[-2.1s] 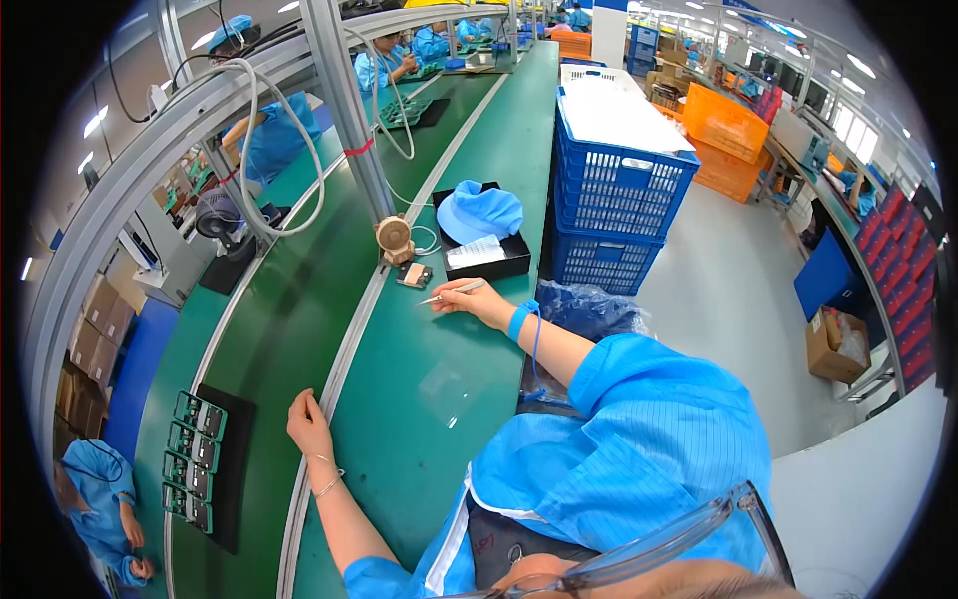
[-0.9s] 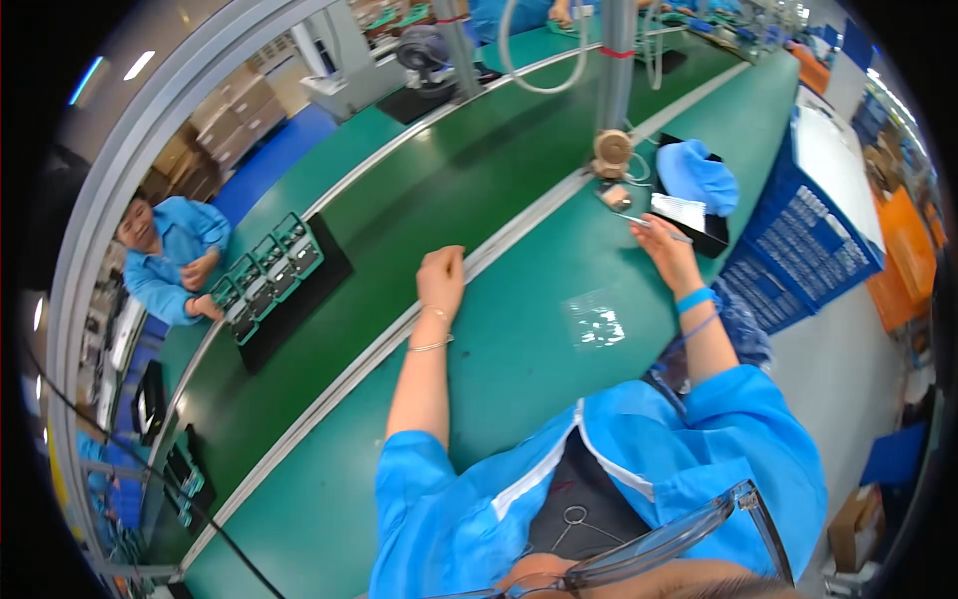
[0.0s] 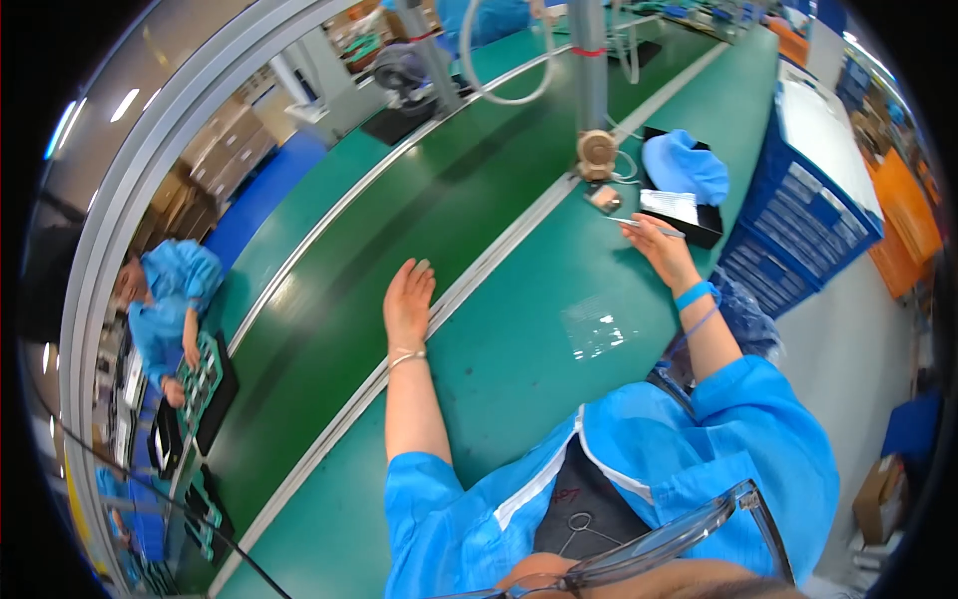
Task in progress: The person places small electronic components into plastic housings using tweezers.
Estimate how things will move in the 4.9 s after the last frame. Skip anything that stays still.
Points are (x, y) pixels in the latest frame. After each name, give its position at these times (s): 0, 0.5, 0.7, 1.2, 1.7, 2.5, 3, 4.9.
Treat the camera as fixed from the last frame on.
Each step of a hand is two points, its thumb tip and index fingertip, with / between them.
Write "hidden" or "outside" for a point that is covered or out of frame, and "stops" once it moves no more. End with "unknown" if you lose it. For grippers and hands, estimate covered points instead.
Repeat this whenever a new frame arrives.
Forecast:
metal tweezers: (644, 226) (629, 228) (628, 227) (628, 227) (630, 227) (629, 229) stops
left hand: (398, 273)/(411, 262) (395, 273)/(407, 264) (399, 271)/(410, 263) (436, 272)/(440, 268) stops
right hand: (642, 223)/(629, 217) (629, 225)/(617, 220) (631, 225)/(618, 219) (626, 224)/(614, 219) (626, 225)/(614, 219) (626, 226)/(613, 220) (624, 228)/(612, 221) (619, 231)/(608, 226)

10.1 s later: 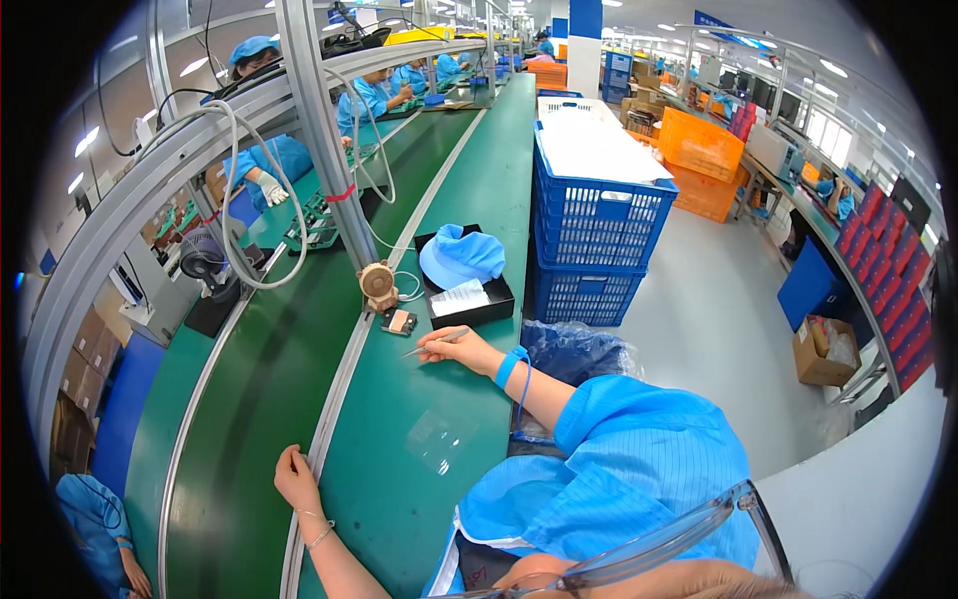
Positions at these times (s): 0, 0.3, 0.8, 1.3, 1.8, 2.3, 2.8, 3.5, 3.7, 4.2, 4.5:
metal tweezers: (436, 343) (435, 343) (435, 346) (436, 345) (437, 342) (438, 344) (459, 341) (459, 365) (461, 363) stops
black tray with four green housings: (323, 223) (323, 223) (323, 223) (323, 223) (323, 223) (323, 223) (323, 223) (323, 223) (334, 176) (304, 232) (292, 320)
left hand: (293, 453)/(295, 448) (292, 454)/(295, 448) (292, 454)/(295, 449) (293, 452)/(296, 448) (293, 452)/(296, 448) (291, 453)/(294, 448) (284, 438)/(289, 432) (323, 306)/(308, 306) (311, 297)/(306, 295) (287, 323)/(282, 329) (263, 424)/(266, 424)
right hand: (427, 344)/(419, 345) (427, 345)/(418, 345) (427, 347)/(419, 348) (427, 346)/(419, 348) (426, 347)/(417, 347) (425, 348)/(416, 349) (452, 346)/(443, 349) (460, 368)/(449, 370) stops

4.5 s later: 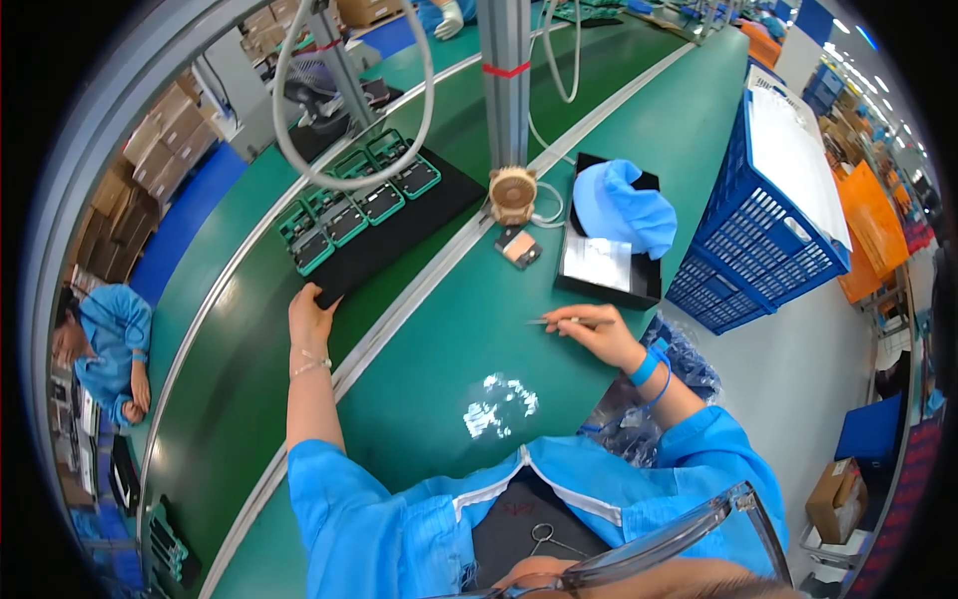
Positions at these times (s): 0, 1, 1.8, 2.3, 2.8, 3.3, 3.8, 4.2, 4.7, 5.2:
metal tweezers: (566, 320) (547, 405) (553, 408) (513, 398) (395, 418) (396, 418) (494, 375) (550, 405) (457, 419) (356, 447)
black tray with four green housings: (374, 214) (361, 457) stops
left hand: (315, 286)/(318, 286) (304, 529)/(298, 517) (521, 463)/(526, 429) (517, 467)/(520, 437) (394, 447)/(382, 429) (399, 445)/(384, 428) (395, 441)/(386, 426) (523, 456)/(530, 424) (446, 464)/(437, 448) (357, 470)/(348, 457)
right hand: (562, 326)/(548, 318) (560, 419)/(548, 412) (569, 425)/(555, 415) (532, 416)/(508, 410) (429, 428)/(404, 427) (430, 429)/(402, 427) (519, 399)/(498, 392) (572, 423)/(559, 414) (492, 432)/(467, 431) (389, 461)/(365, 457)

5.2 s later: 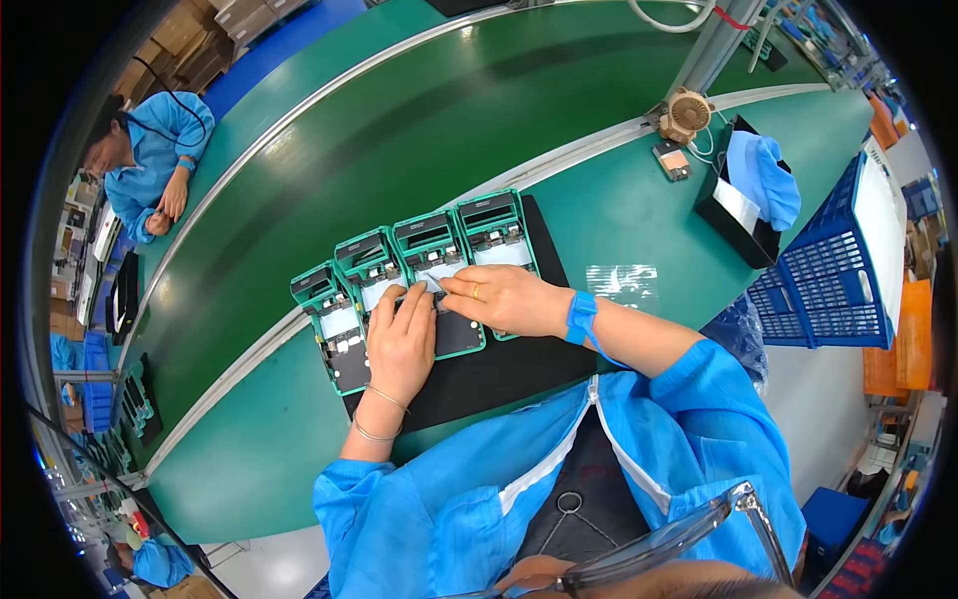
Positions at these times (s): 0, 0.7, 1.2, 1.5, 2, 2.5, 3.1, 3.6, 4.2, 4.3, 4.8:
metal tweezers: (443, 286) (453, 284) (654, 304) (653, 311) (582, 289) (394, 303) (390, 300) (396, 299) (647, 301) (650, 307) (652, 309)
left hand: (430, 314)/(428, 295) (431, 314)/(432, 293) (558, 335)/(571, 310) (606, 355)/(630, 324) (564, 354)/(572, 332) (383, 327)/(379, 309) (386, 328)/(380, 308) (385, 330)/(384, 306) (566, 363)/(581, 336) (599, 370)/(621, 339) (606, 372)/(630, 339)
right hand: (472, 313)/(452, 299) (479, 312)/(462, 297) (664, 329)/(659, 316) (664, 338)/(661, 324) (606, 320)/(590, 306) (422, 325)/(397, 315) (415, 324)/(393, 310) (426, 324)/(403, 311) (658, 325)/(654, 313) (663, 333)/(659, 321) (664, 334)/(658, 320)

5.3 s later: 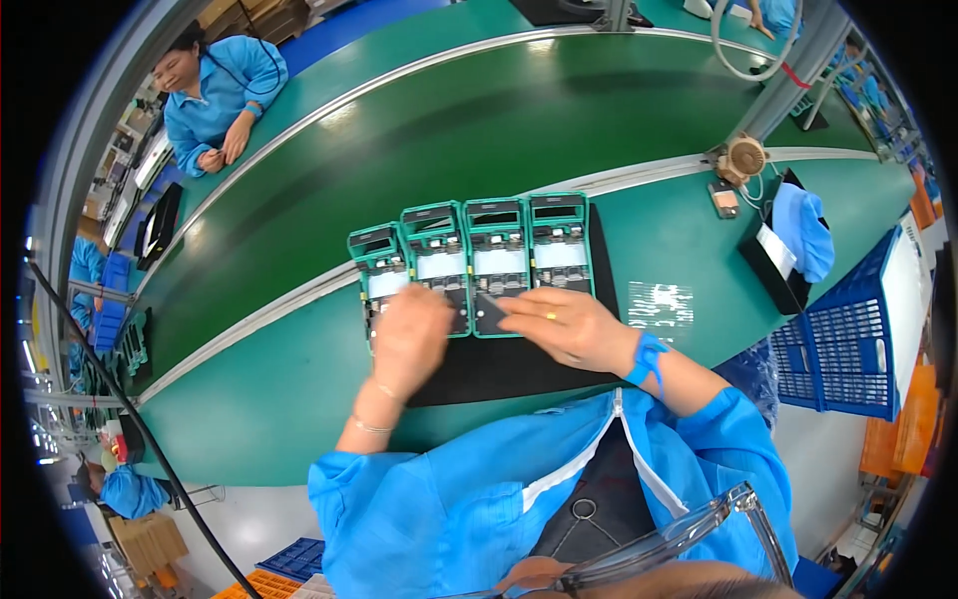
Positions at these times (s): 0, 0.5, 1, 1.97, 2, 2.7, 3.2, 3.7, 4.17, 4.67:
metal tweezers: (498, 307) (388, 296) (387, 292) (729, 288) (734, 290) (749, 424) (759, 365) (757, 349) stops
black tray with four green housings: (485, 294) (485, 294) (485, 294) (489, 299) (489, 300) (518, 352) (616, 492) stops
left hand: (449, 323)/(448, 315) (377, 318)/(377, 298) (376, 318)/(377, 296) (501, 413)/(521, 373) (501, 410)/(522, 370) (511, 313)/(511, 279) (662, 400)/(678, 377) (660, 380)/(675, 359) unknown
right hand: (528, 332)/(509, 323) (411, 318)/(392, 304) (405, 315)/(393, 301) (723, 294)/(718, 280) (728, 298)/(724, 285) (742, 424)/(742, 413) (755, 364)/(751, 351) (754, 349)/(748, 336) stops

